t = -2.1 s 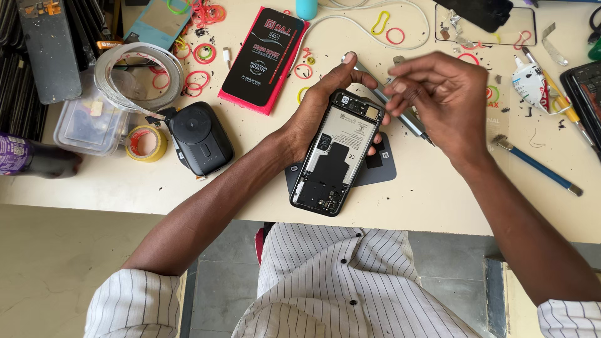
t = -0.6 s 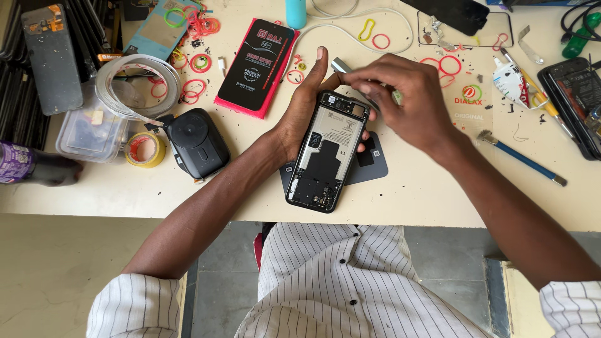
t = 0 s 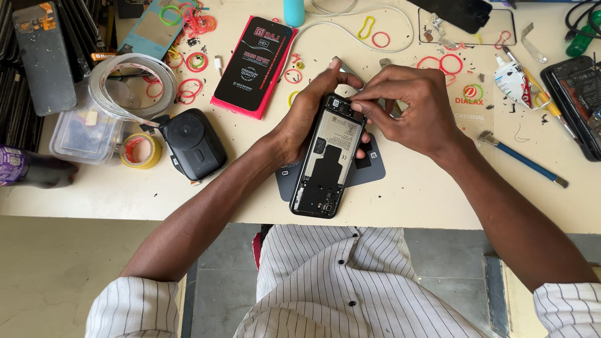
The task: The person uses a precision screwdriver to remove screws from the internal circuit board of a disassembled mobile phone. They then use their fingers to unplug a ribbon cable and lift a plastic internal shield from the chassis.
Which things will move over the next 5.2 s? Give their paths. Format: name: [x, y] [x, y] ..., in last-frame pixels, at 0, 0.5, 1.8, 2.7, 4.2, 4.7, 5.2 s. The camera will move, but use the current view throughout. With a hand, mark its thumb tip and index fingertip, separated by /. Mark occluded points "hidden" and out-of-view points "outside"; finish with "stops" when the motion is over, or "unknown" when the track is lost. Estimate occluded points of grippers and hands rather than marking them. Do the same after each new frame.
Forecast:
left hand: [331, 62]/[361, 91] [343, 69]/[363, 101] [340, 69]/[381, 101] [347, 70]/[371, 117] [327, 52]/[367, 106] [332, 55]/[382, 104] [346, 68]/[397, 102]
right hand: [358, 107]/[355, 98] [355, 107]/[361, 101] [379, 85]/[376, 86] [406, 69]/[401, 71] [395, 72]/[400, 77] [397, 70]/[393, 54] [387, 79]/[383, 70]

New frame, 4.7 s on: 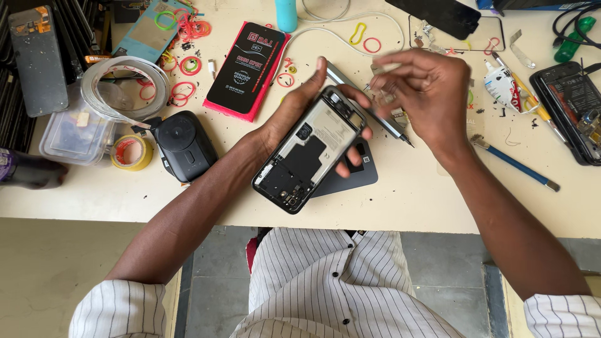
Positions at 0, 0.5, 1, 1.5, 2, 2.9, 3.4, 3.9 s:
opened smartphone with exposed battery: [310, 150] [312, 164] [311, 166] [317, 93] [294, 77] [303, 71] stops
left hand: [317, 58]/[368, 107] [330, 69]/[383, 106] [331, 72]/[373, 139] [226, 14]/[338, 56] [303, 64]/[301, 34] [335, 92]/[344, 56] [328, 90]/[342, 61] [327, 91]/[341, 63]
right hand: [382, 74]/[378, 59] [373, 83]/[369, 74] [358, 117]/[345, 102] [383, 96]/[377, 90] [356, 106]/[347, 94] [360, 87]/[346, 91] [354, 92]/[344, 93] [356, 97]/[343, 91]

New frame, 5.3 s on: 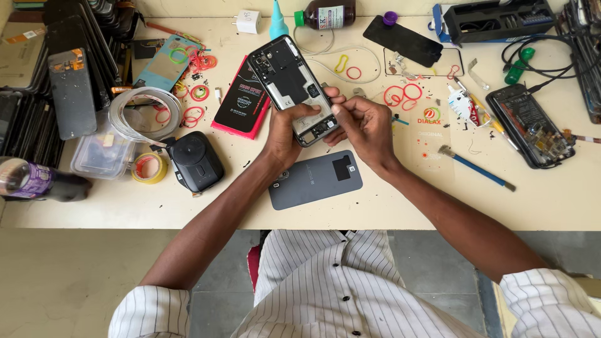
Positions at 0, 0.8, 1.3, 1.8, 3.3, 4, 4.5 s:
right hand: [336, 108]/[333, 114] [334, 109]/[332, 117] [327, 119]/[330, 116] [331, 116]/[332, 117] [336, 109]/[339, 112] [356, 90]/[352, 95] [353, 91]/[349, 95]

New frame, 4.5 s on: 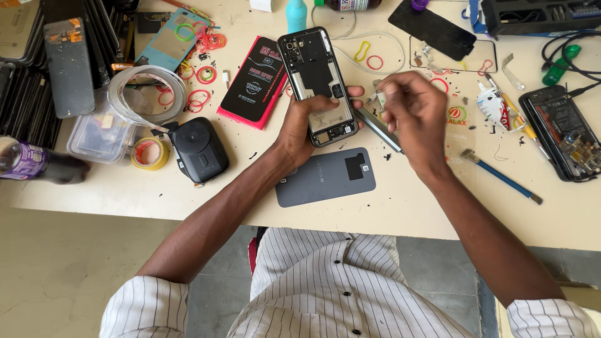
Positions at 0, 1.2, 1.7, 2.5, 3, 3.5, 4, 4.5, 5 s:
opened smartphone with exposed battery: [318, 86] [320, 92] [319, 91] [320, 98] [320, 97] [320, 100] [320, 97] [330, 99] [326, 103]
left hand: [334, 104]/[359, 93] [333, 103]/[344, 85] [333, 103]/[344, 86] [285, 73]/[338, 89] [285, 70]/[340, 85] [293, 73]/[336, 83] [287, 69]/[336, 68] [307, 79]/[358, 89] [291, 79]/[353, 92]
right hand: [387, 86]/[381, 91] [365, 109]/[362, 102] [352, 119]/[355, 111] [357, 121]/[361, 121] [362, 111]/[362, 107] [372, 100]/[369, 108] [362, 107]/[363, 111] [356, 121]/[356, 118] [358, 130]/[363, 125]

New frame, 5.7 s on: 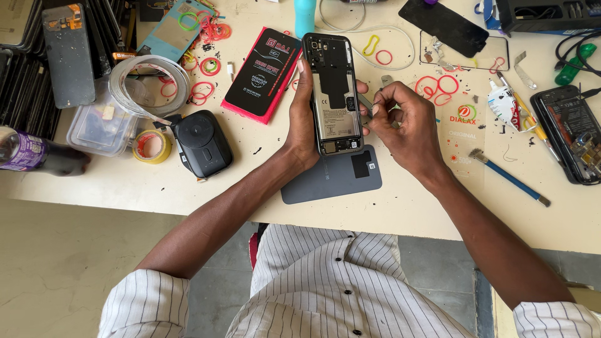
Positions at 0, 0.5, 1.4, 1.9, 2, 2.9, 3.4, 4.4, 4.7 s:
opened smartphone with exposed battery: [333, 94] [332, 94] [333, 97] [334, 98] [336, 98] [345, 107] [341, 104] [344, 108] [336, 108]
left hand: [298, 64]/[353, 76] [297, 65]/[354, 76] [305, 65]/[350, 66] [303, 63]/[354, 63] [305, 67]/[356, 63] [322, 75]/[372, 87] [313, 71]/[363, 72] [317, 76]/[361, 73] [302, 62]/[342, 44]
right hand: [374, 113]/[377, 112] [384, 99]/[381, 103] [409, 83]/[406, 92] [376, 110]/[366, 102] [371, 110]/[366, 104] [373, 123]/[375, 121] [375, 108]/[373, 116] [411, 84]/[406, 90] [400, 86]/[399, 93]

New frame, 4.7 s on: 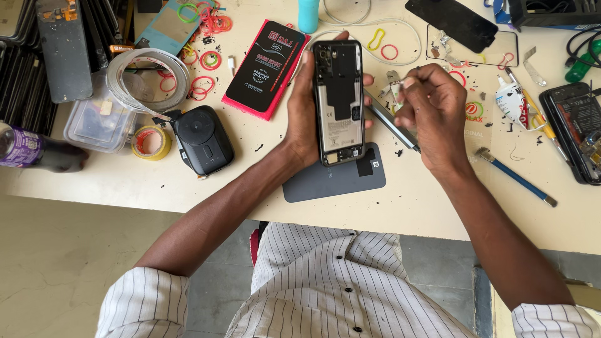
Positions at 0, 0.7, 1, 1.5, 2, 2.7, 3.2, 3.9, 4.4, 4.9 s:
right hand: [407, 79]/[405, 87] [396, 101]/[390, 106] [398, 90]/[395, 111] [370, 108]/[371, 103] [393, 84]/[381, 105] [413, 71]/[410, 67] [398, 80]/[388, 96] [379, 101]/[385, 100] [386, 99]/[395, 102] [401, 87]/[399, 67]

